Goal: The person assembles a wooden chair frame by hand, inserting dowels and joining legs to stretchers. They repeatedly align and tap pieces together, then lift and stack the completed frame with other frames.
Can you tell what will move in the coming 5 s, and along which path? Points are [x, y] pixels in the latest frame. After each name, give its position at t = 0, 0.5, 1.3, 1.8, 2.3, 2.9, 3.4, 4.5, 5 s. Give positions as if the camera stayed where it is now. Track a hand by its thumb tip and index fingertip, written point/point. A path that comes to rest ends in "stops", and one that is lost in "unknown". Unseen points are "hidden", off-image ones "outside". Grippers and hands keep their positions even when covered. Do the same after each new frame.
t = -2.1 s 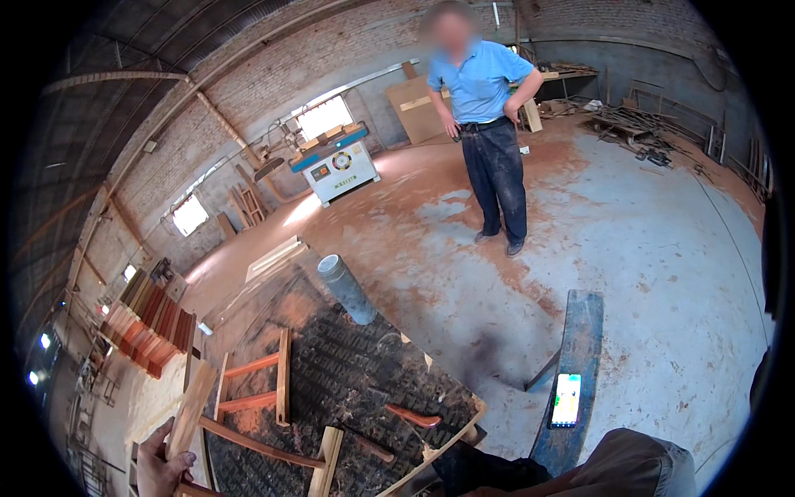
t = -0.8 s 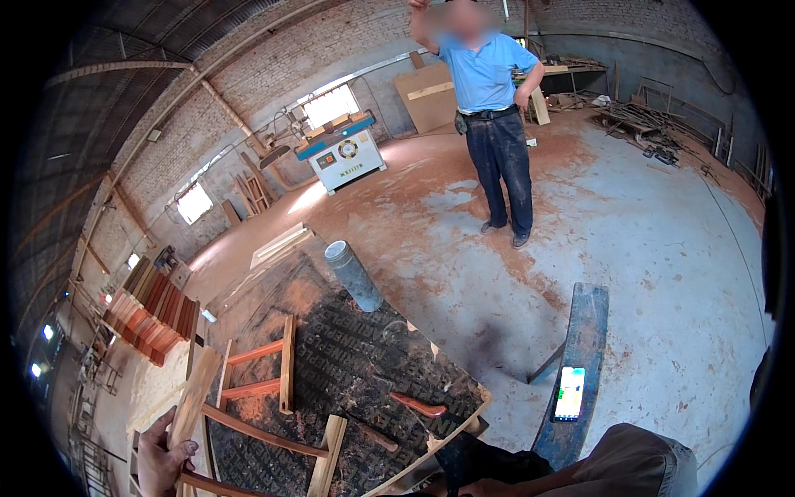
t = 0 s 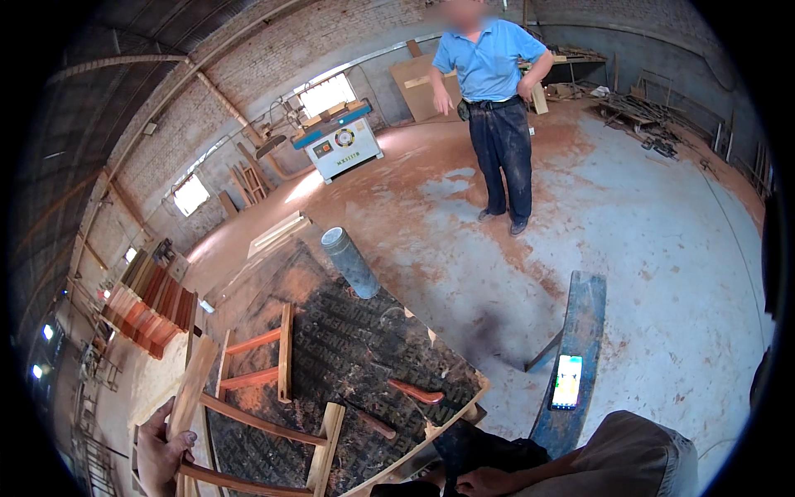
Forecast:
wooden chair frame with wide curved pale rail and two reddish posts: [255, 449] [254, 453] [257, 450] [255, 452] [255, 450] [253, 451] [250, 451] [242, 465] [251, 489]
chisel with brown wooden handle: [369, 420] [369, 420] [369, 420] [369, 420] [369, 420] [369, 420] [369, 420] [369, 420] [374, 436]
left hand: [196, 437]/[176, 404] [194, 444]/[176, 410] [189, 441]/[176, 408] [191, 439]/[175, 411] [194, 441]/[174, 412] [193, 438]/[171, 408] [196, 437]/[171, 408] [177, 407]/[180, 434] [180, 421]/[179, 449]
right hand: [457, 489]/[462, 489] [457, 490]/[462, 491] [456, 492]/[460, 492] [457, 489]/[461, 489] [457, 491]/[464, 490] [461, 494]/[467, 492] [462, 492]/[464, 491] [398, 411]/[404, 378] [417, 432]/[409, 423]

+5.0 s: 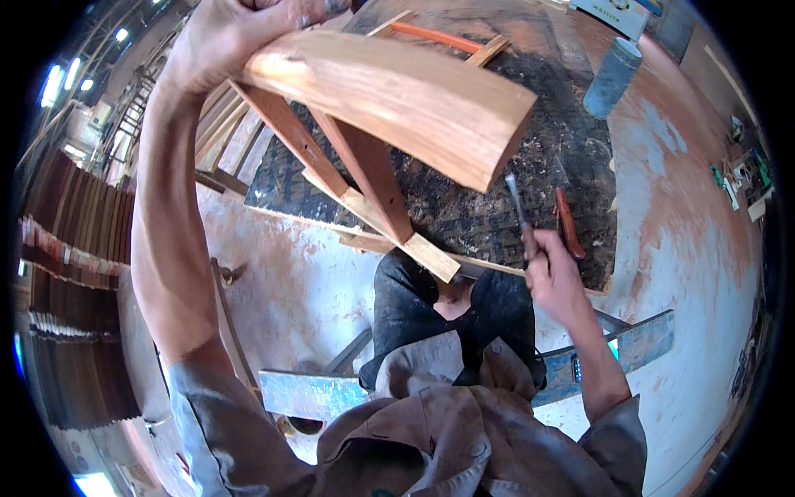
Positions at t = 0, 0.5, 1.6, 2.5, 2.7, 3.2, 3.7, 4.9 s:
wooden chair frame with wide curved pale rail and two reddish posts: [338, 159] [334, 156] [336, 159] [345, 149] [336, 143] [348, 145] [342, 146] [374, 127]
chisel with brown wooden handle: [524, 226] [464, 277] [459, 260] [450, 250] [449, 251] [456, 247] [460, 244] [491, 226]
left hand: [331, 8]/[282, 45] outside/[288, 31] outside/[279, 42] outside/[296, 22] outside/[295, 30] outside/[296, 27] outside/[279, 16] [378, 27]/[310, 39]
right hand: [528, 258]/[528, 242] [489, 302]/[471, 271] [482, 297]/[464, 266] [469, 293]/[454, 261] [472, 282]/[459, 253] [476, 289]/[459, 255] [470, 281]/[458, 248] [469, 267]/[469, 228]

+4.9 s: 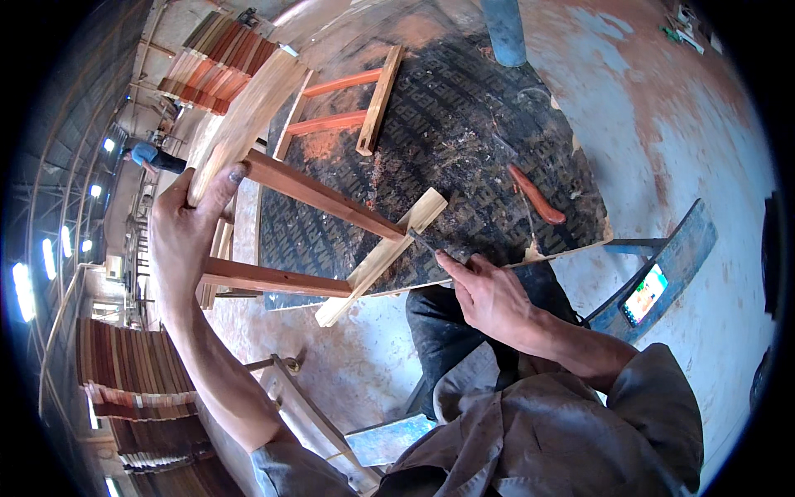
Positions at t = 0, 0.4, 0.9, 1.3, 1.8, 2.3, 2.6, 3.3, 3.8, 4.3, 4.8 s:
wooden chair frame with wide curved pale rail and two reddish posts: [298, 234] [298, 232] [296, 233] [296, 230] [296, 236] [287, 235] [286, 237] [285, 235] [280, 240] [289, 236] [277, 245]
chisel with brown wooden handle: [440, 255] [434, 258] [417, 246] [439, 240] [425, 249] [424, 267] [421, 259] [417, 251] stops
left hand: [243, 167]/[217, 192] [234, 166]/[210, 179] [232, 164]/[209, 182] [229, 160]/[206, 179] [232, 166]/[210, 190] [252, 158]/[211, 186] [255, 153]/[216, 179] [248, 144]/[213, 184] [246, 142]/[209, 198] [252, 147]/[212, 171] [249, 139]/[209, 208]
right hand: [460, 285]/[442, 252] [456, 294]/[435, 255] [440, 283]/[423, 247] [455, 266]/[440, 237] [443, 274]/[425, 242] [450, 295]/[429, 265] [444, 287]/[423, 257] [443, 285]/[420, 253] [441, 282]/[419, 251] stops

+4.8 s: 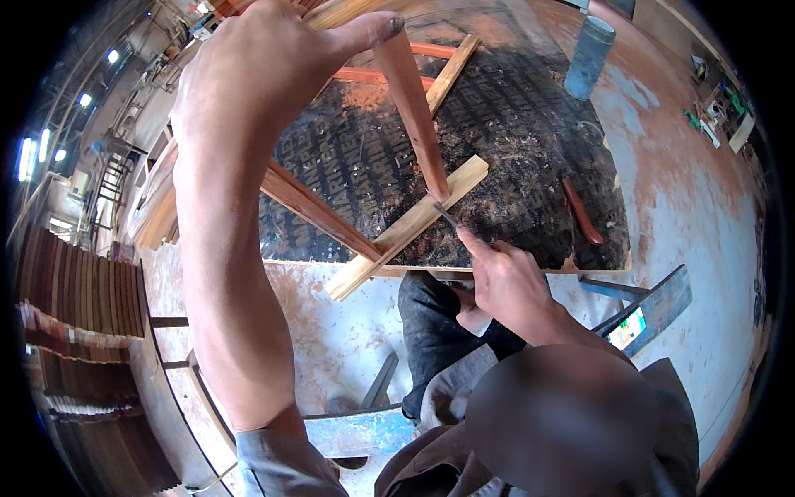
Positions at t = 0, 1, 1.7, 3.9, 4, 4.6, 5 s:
wooden chair frame with wide curved pale rail and two reddish posts: [360, 159] [358, 159] [352, 155] [340, 159] [338, 160] [338, 172] [348, 170]
chisel with brown wooden handle: [458, 227] [449, 217] [450, 220] [410, 265] [412, 268] [403, 282] [405, 282]
left hand: [394, 22]/[285, 77] [387, 36]/[284, 56] [364, 40]/[274, 52] [313, 33]/[271, 57] [355, 25]/[258, 70] [336, 19]/[260, 73] [348, 16]/[270, 69]
right hand: [479, 264]/[464, 227] [470, 254]/[456, 220] [473, 255]/[458, 219] [427, 294]/[408, 262] [432, 299]/[413, 266] [431, 316]/[409, 286] [429, 313]/[407, 280]

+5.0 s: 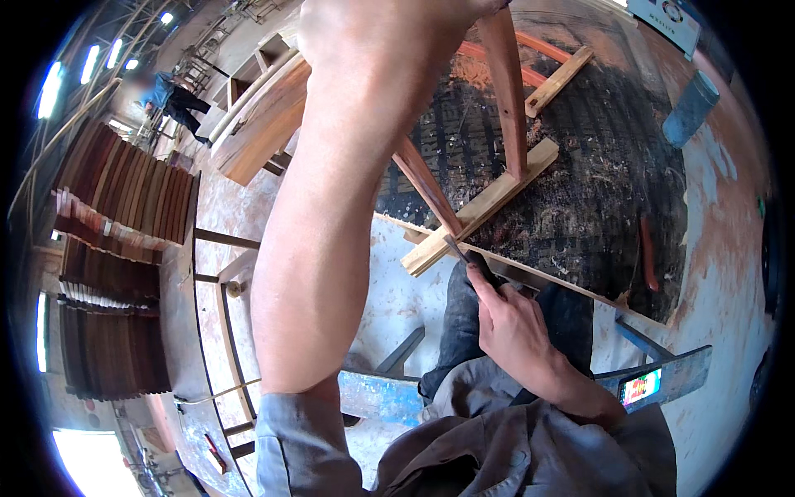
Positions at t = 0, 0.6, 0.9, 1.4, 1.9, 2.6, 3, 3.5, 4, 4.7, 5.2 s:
wooden chair frame with wide curved pale rail and two reddish posts: [460, 137] [461, 141] [480, 131] [500, 128] [529, 116] [521, 120] [516, 127] [498, 127] [493, 126] [496, 125] [467, 120]
chisel with brown wooden handle: [468, 262] [516, 258] [523, 250] [505, 233] [487, 233] [464, 256] [447, 260] [443, 261] [443, 260] [641, 239] [607, 216]
left hand: outside/[402, 16] [513, 7]/[430, 17] [545, 20]/[450, 35] [608, 75]/[504, 26] [619, 83]/[528, 16] [574, 55]/outside [574, 47]/outside [546, 45]/outside [547, 35]/outside [575, 52]/[470, 30] [524, 11]/[437, 24]
right hand: [481, 300]/[472, 261] [528, 280]/[521, 246] [538, 277]/[537, 243] [524, 252]/[506, 230] [518, 267]/[495, 232] [477, 277]/[469, 246] [452, 283]/[453, 249] [448, 280]/[450, 247] [445, 278]/[448, 245] [634, 255]/[645, 224] [637, 227]/[641, 203]

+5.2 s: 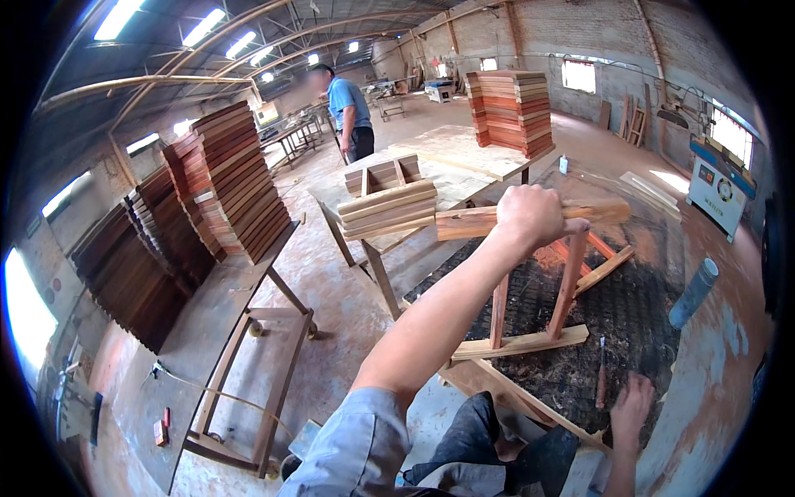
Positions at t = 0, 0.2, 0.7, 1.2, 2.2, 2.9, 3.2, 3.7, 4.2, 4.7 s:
wooden chair frame with wide curved pale rail and two reddish posts: [534, 288] [532, 287] [536, 292] [537, 281] [546, 284] [552, 285] [548, 287] [542, 284] stops
knife with curved red handle: [628, 396] [628, 396] [632, 387] [576, 361] [565, 346] [570, 348] [566, 346] [552, 364] [551, 340] [550, 350]
left hand: [588, 230]/[540, 223] [585, 230]/[541, 220] [567, 238]/[524, 222] [568, 231]/[537, 215] [576, 238]/[540, 222] [584, 235]/[553, 221] [583, 240]/[546, 222] stops
right hand: [627, 391]/[634, 373] [637, 405]/[647, 392] [627, 398]/[632, 398] [568, 379]/[582, 353] [556, 371]/[565, 347] [563, 368]/[568, 346] [559, 363]/[567, 342] [542, 392]/[554, 362] [542, 363]/[556, 331] [543, 378]/[553, 347]

